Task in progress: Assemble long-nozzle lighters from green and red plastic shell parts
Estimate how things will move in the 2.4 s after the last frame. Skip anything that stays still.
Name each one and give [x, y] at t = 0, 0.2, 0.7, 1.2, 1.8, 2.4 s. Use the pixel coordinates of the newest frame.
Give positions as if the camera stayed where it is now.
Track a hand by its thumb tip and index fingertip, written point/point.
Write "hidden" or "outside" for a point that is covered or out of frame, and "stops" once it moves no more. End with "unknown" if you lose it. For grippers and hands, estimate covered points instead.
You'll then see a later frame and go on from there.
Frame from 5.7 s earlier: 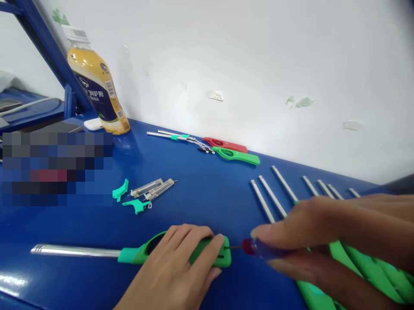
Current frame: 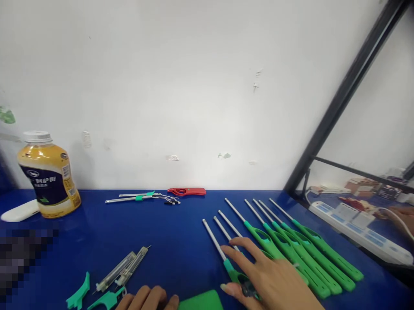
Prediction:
green long-nozzle lighter: [233, 271] [236, 276] [241, 240] [237, 246] [237, 246] hidden
green lighter shell half (cover): hidden hidden hidden [196, 279] [194, 264] [194, 264]
green long-nozzle lighter: [238, 250] [250, 265] [251, 232] [250, 238] hidden hidden
green long-nozzle lighter: [236, 232] [236, 232] [258, 230] [256, 234] hidden hidden
right hand: [222, 288]/[222, 249] [234, 300]/[224, 254] [242, 244]/[232, 225] [216, 271]/[208, 277] [177, 215]/[175, 202] unknown

